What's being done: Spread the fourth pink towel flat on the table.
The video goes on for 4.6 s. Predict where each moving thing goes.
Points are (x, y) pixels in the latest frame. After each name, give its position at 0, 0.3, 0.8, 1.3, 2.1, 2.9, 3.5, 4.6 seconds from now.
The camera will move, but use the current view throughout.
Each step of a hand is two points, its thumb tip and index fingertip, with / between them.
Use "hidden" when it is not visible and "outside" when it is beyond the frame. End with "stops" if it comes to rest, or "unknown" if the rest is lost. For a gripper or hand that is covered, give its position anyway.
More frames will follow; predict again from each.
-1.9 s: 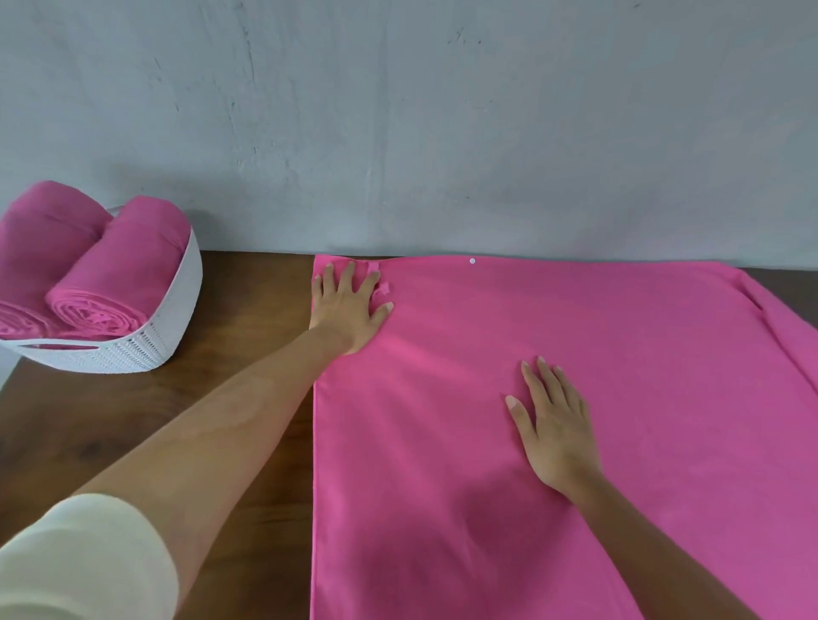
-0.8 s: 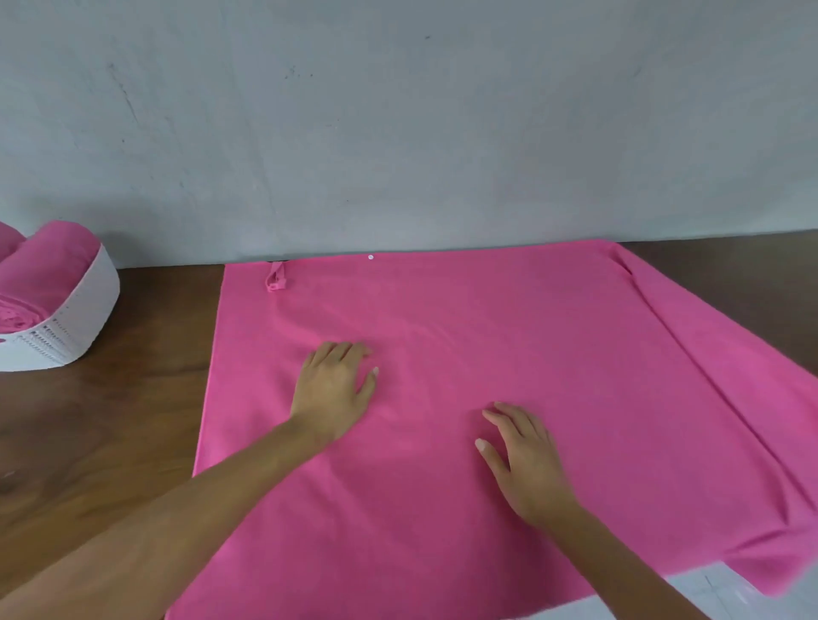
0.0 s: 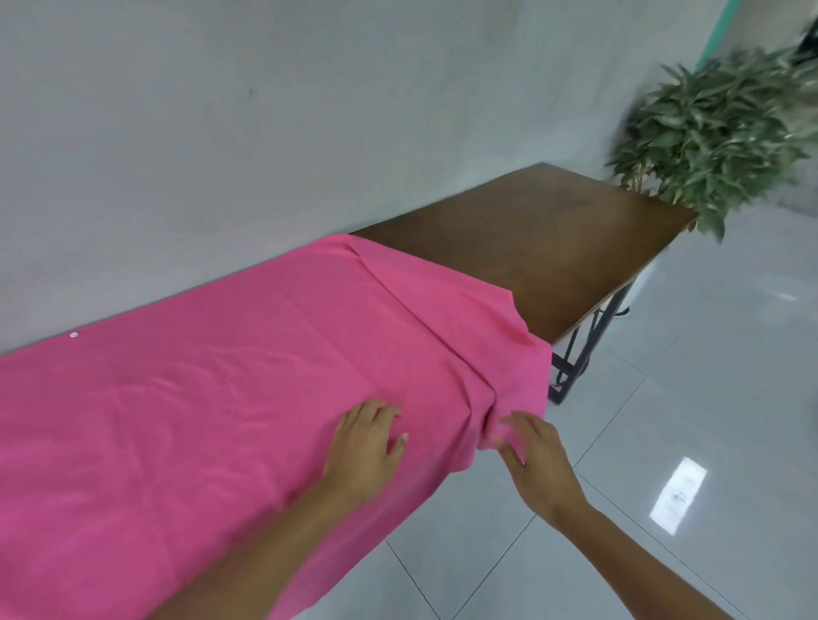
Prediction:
pink towel: (243, 415) (278, 392) (314, 352) (328, 339) (350, 361) (374, 361) (378, 359) (357, 343)
left hand: (402, 434)/(398, 416) (446, 407)/(435, 383) (469, 377)/(443, 355) (467, 378)/(442, 358) (468, 357)/(444, 359) (472, 354)/(449, 353) (472, 354)/(448, 353) (389, 295)/(365, 292)
right hand: (499, 439)/(498, 426) (524, 410)/(526, 391) (523, 368)/(530, 349) (529, 356)/(537, 343) (547, 298)/(549, 287) (559, 295)/(571, 279) (564, 275)/(571, 259) (475, 260)/(471, 259)

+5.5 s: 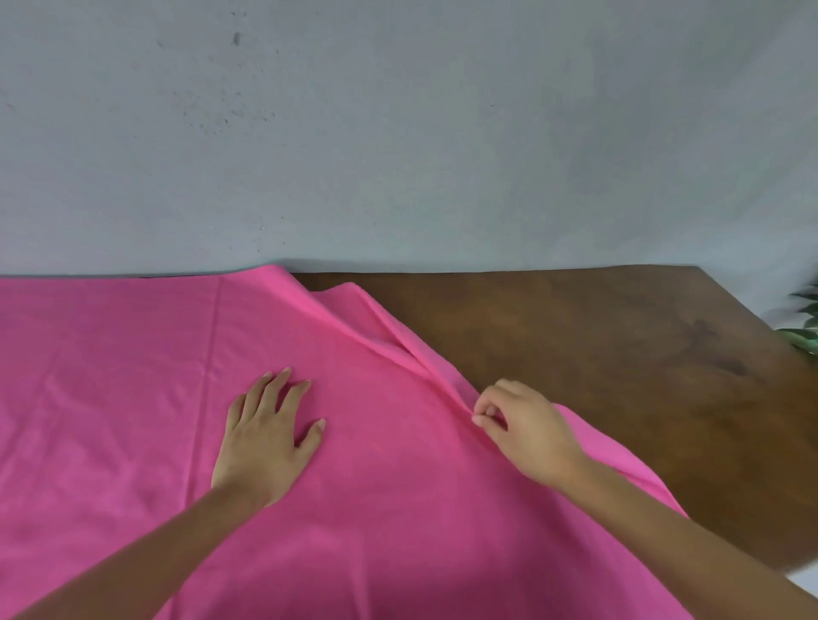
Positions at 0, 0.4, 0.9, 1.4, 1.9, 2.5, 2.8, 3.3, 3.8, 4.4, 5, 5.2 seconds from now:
pink towel: (262, 447) (271, 453) (283, 450) (294, 447) (291, 443) (299, 440) (305, 437) (336, 429) (347, 429) (350, 430) (367, 423) (370, 417)
left hand: (319, 417)/(303, 382) (319, 418)/(302, 383) (320, 418)/(302, 385) (320, 418)/(301, 385) (321, 419)/(302, 387) (320, 419)/(302, 387) (320, 418)/(302, 386) (320, 420)/(304, 387) (324, 420)/(309, 387) (403, 347)/(389, 330) (467, 336)/(461, 314) (466, 337)/(459, 314)
right hand: (479, 419)/(482, 420) (514, 382)/(532, 403) (538, 382)/(545, 382) (549, 417)/(548, 420) (510, 381)/(516, 373) (548, 363)/(559, 390) (545, 338)/(551, 357) (565, 303)/(564, 293) (523, 327)/(536, 309) (541, 324)/(533, 319) (521, 355)/(532, 344) (528, 344)/(531, 335)

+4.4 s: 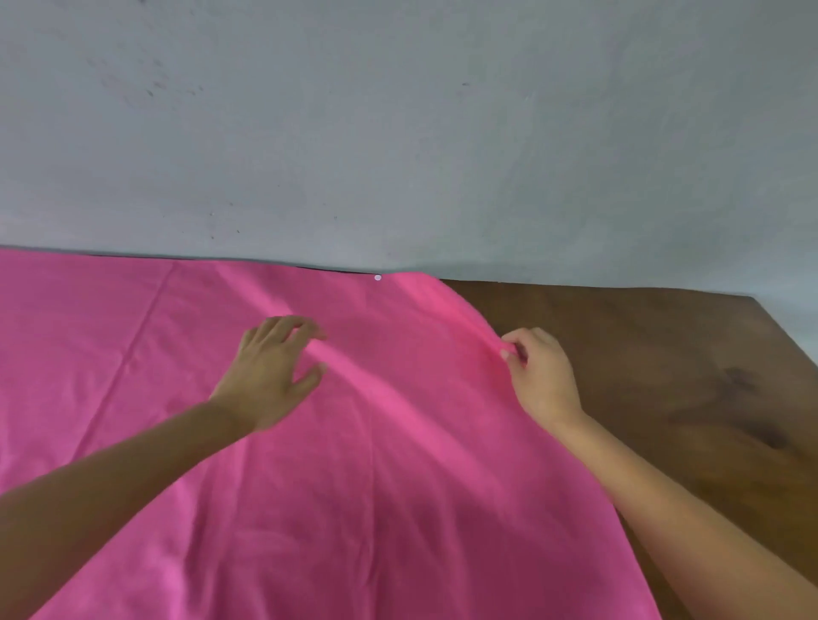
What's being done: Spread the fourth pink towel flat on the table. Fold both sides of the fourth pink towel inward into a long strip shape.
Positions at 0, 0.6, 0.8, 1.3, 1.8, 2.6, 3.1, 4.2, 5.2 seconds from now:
pink towel: (262, 447) (282, 442) (284, 436) (290, 427) (280, 428) (306, 440) (312, 446) (426, 503) (315, 506)
left hand: (322, 366)/(320, 342) (420, 356)/(421, 330) (418, 358)/(418, 330) (348, 360)/(340, 331) (340, 381)/(329, 340) (413, 441)/(421, 387) (414, 442)/(420, 389) (566, 439)/(580, 452) (495, 455)/(493, 456)
right hand: (511, 353)/(501, 347) (481, 387)/(496, 375) (492, 374)/(493, 366) (538, 288)/(530, 281) (482, 310)/(501, 293) (530, 554)/(567, 509) outside/(631, 573) outside outside

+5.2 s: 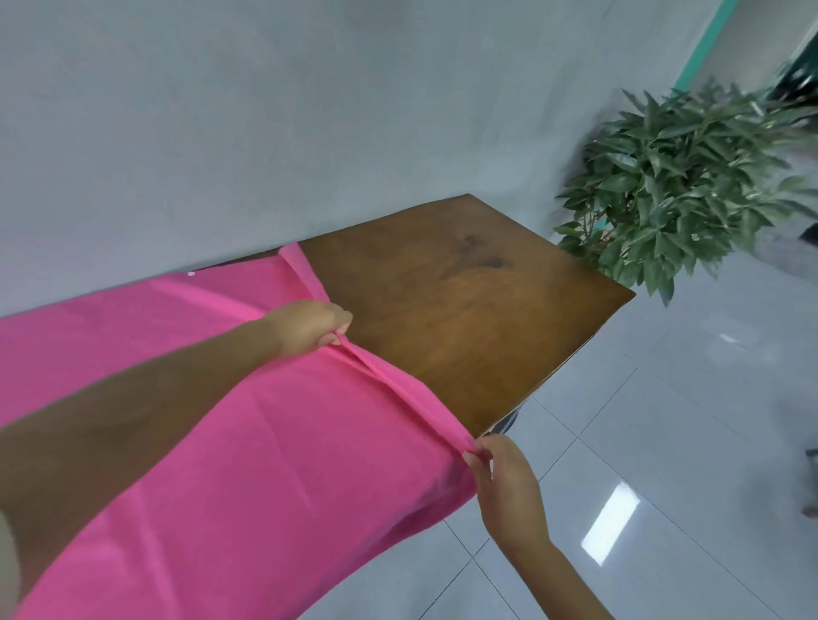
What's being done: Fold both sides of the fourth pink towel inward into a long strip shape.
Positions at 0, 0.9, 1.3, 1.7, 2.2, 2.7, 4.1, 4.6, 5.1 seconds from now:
pink towel: (204, 428) (5, 558) outside outside outside hidden hidden hidden hidden
left hand: (331, 337)/(327, 336) (176, 398)/(165, 400) (35, 463)/(40, 470) outside outside unknown
right hand: (465, 449)/(466, 461) (295, 619)/outside outside outside unknown

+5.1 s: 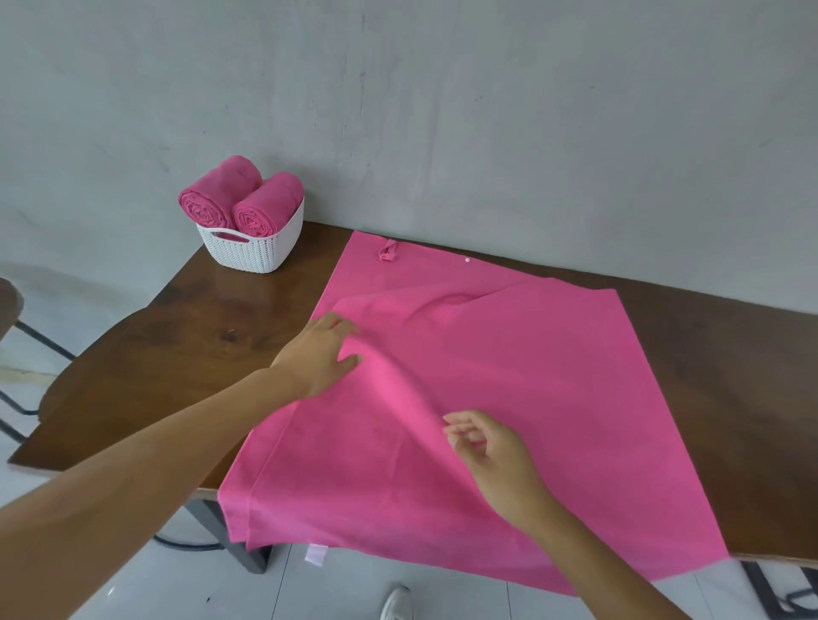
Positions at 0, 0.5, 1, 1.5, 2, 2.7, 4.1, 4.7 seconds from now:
pink towel: (473, 403) (482, 370) (494, 356) (484, 353) (486, 352) (489, 356) (472, 339) (446, 328)
left hand: (356, 356)/(354, 330) (429, 299)/(423, 276) (447, 317)/(448, 320) (468, 309)/(457, 309) (475, 322)/(475, 318) (478, 324)/(476, 317) (412, 251)/(402, 248) (373, 267)/(359, 269)
right hand: (455, 440)/(442, 423) (518, 366)/(510, 355) (541, 335)/(532, 325) (508, 304)/(505, 299) (502, 306)/(499, 294) (511, 322)/(511, 322) (496, 272)/(496, 274) (408, 248)/(402, 247)

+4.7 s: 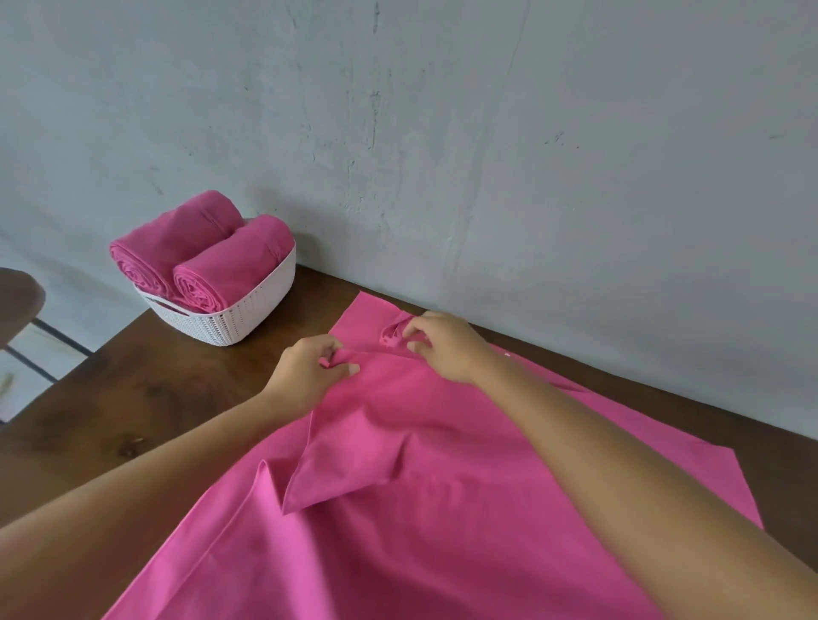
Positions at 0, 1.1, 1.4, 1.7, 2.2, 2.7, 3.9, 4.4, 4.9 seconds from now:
pink towel: (441, 486) (440, 464) (442, 471) (450, 497) (455, 519) (470, 578) (468, 584) outside outside
left hand: (355, 369)/(330, 373) (374, 298)/(360, 309) (370, 309)/(366, 315) (365, 334)/(363, 339) (344, 377)/(341, 385) (343, 392)/(339, 407) (343, 413)/(337, 432) (315, 423)/(309, 443) (155, 540)/(153, 547)
right hand: (412, 344)/(407, 337) (438, 315)/(440, 321) (460, 285)/(454, 285) (503, 307)/(496, 313) (570, 415)/(574, 396) (644, 551)/(640, 545) (687, 506)/(667, 477) outside outside

